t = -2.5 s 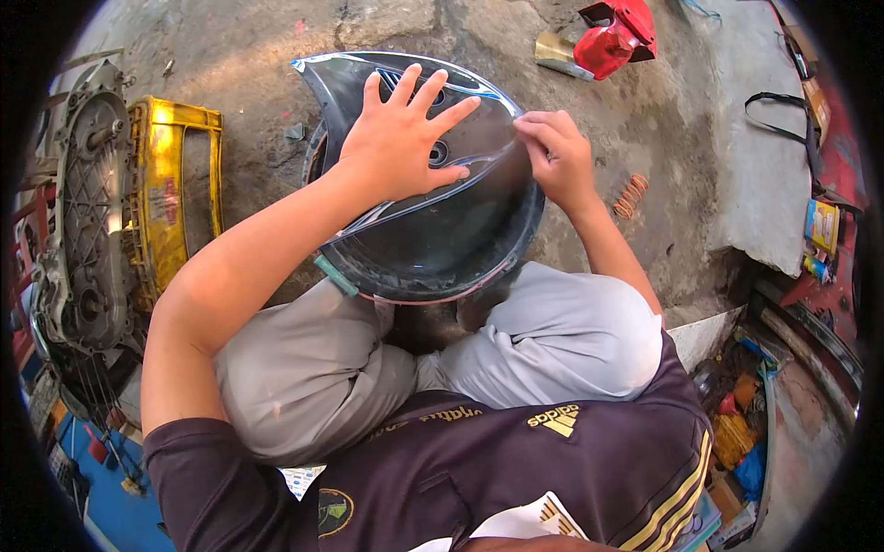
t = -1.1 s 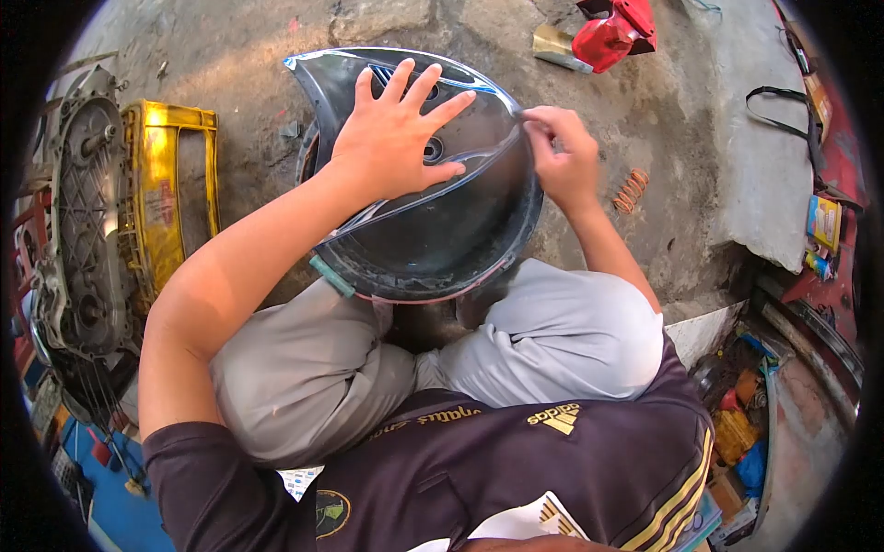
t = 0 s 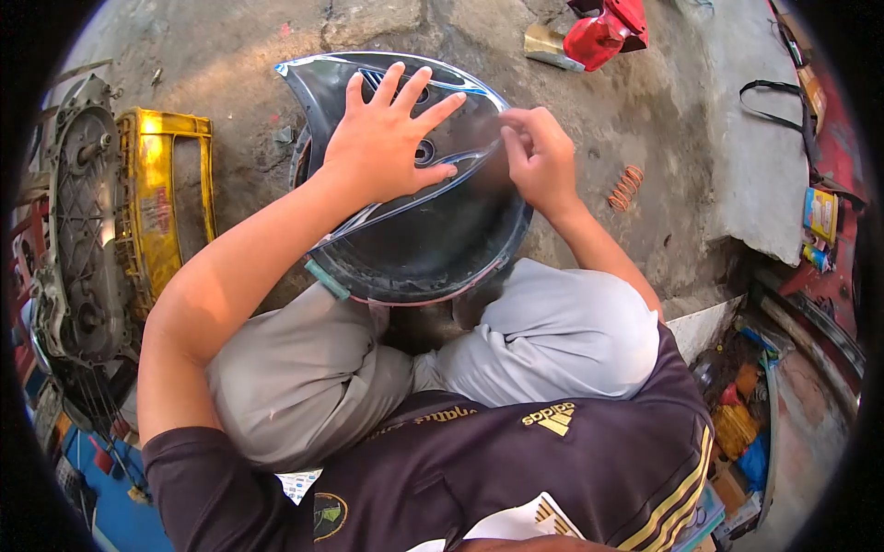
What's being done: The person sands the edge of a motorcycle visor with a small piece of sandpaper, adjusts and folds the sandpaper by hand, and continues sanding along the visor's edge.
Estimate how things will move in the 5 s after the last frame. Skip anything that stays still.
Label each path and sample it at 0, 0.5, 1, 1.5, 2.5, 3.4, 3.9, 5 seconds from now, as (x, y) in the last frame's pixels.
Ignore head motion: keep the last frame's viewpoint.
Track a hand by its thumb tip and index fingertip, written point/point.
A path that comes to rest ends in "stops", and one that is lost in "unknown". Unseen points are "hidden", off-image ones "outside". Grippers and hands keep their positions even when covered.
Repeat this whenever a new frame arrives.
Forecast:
right hand: (514, 124)/(510, 109) (511, 119)/(511, 100) (513, 120)/(515, 98) (510, 125)/(512, 101) (509, 130)/(508, 108) (515, 118)/(522, 114) (509, 114)/(519, 121) (504, 97)/(516, 104)

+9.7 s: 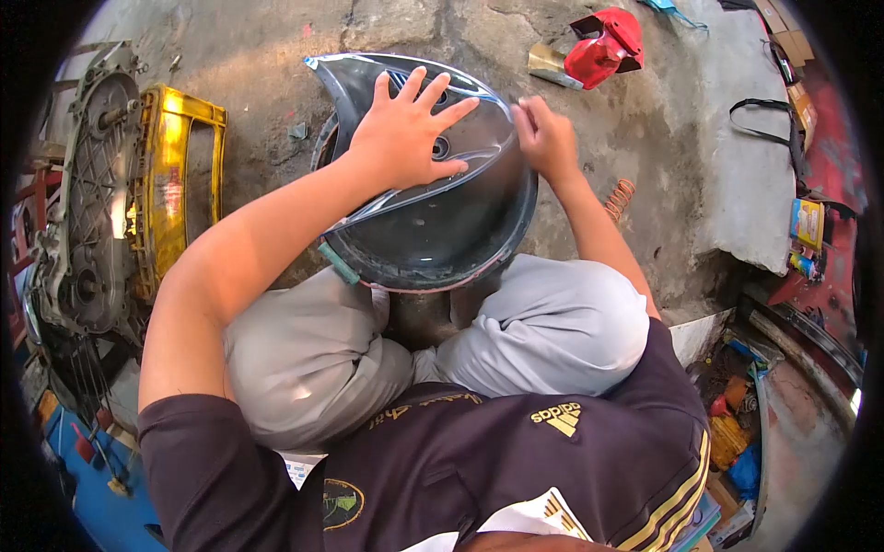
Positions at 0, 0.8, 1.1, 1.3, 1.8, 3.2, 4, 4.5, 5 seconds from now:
small dark piece of sandpaper: hidden hidden hidden (520, 120) (520, 116) (550, 103) (521, 119) (508, 105) (500, 97)
right hand: (510, 111)/(520, 111) (507, 110)/(515, 108) (504, 106)/(512, 105) (517, 120)/(524, 118) (516, 121)/(522, 119) (536, 113)/(543, 111) (517, 125)/(519, 117) (511, 116)/(514, 108) (505, 110)/(506, 99)

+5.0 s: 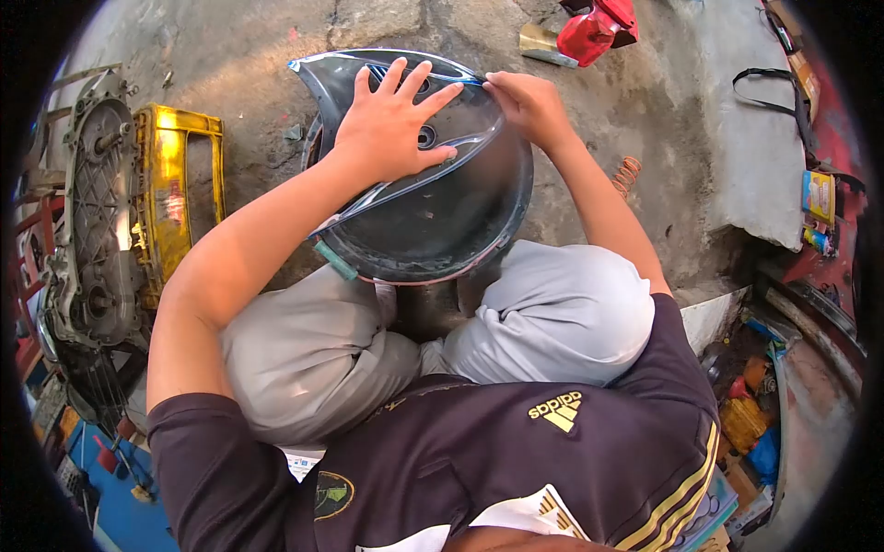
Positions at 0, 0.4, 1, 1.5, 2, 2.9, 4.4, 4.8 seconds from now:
small dark piece of sandpaper: (485, 80) (488, 81) (514, 102) (501, 93) (493, 85) (485, 86) (507, 97) (511, 100)
right hand: (491, 92)/(492, 82) (493, 93)/(493, 83) (508, 107)/(509, 97) (501, 102)/(503, 92) (497, 97)/(499, 86) (493, 99)/(490, 86) (506, 109)/(508, 98) (508, 108)/(510, 98)

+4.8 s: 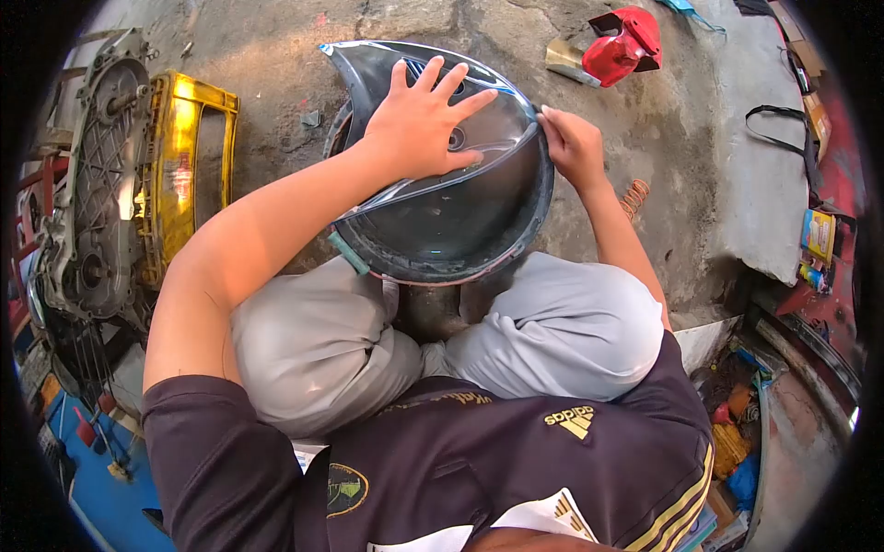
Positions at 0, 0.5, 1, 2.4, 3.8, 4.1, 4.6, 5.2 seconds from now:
right hand: (536, 121)/(540, 111) (534, 118)/(535, 108) (537, 109)/(540, 105) (532, 110)/(536, 107) (532, 112)/(536, 109) (534, 107)/(538, 105) (537, 113)/(539, 110) (521, 196)/(512, 180)

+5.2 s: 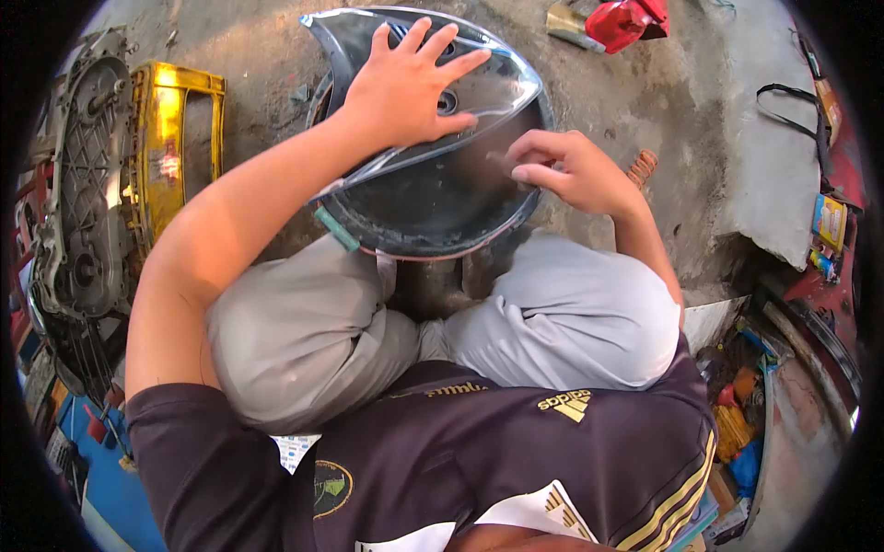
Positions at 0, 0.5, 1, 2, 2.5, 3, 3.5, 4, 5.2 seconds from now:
small dark piece of sandpaper: hidden hidden hidden (551, 78) (556, 66) (549, 69) (509, 73) (549, 57) (547, 88)
right hand: (520, 162)/(511, 146) (476, 172)/(460, 162) (485, 172)/(476, 167) (546, 102)/(542, 85) (550, 76)/(552, 61) (542, 72)/(544, 59) (530, 78)/(530, 64) (550, 68)/(552, 60) (544, 78)/(546, 62)

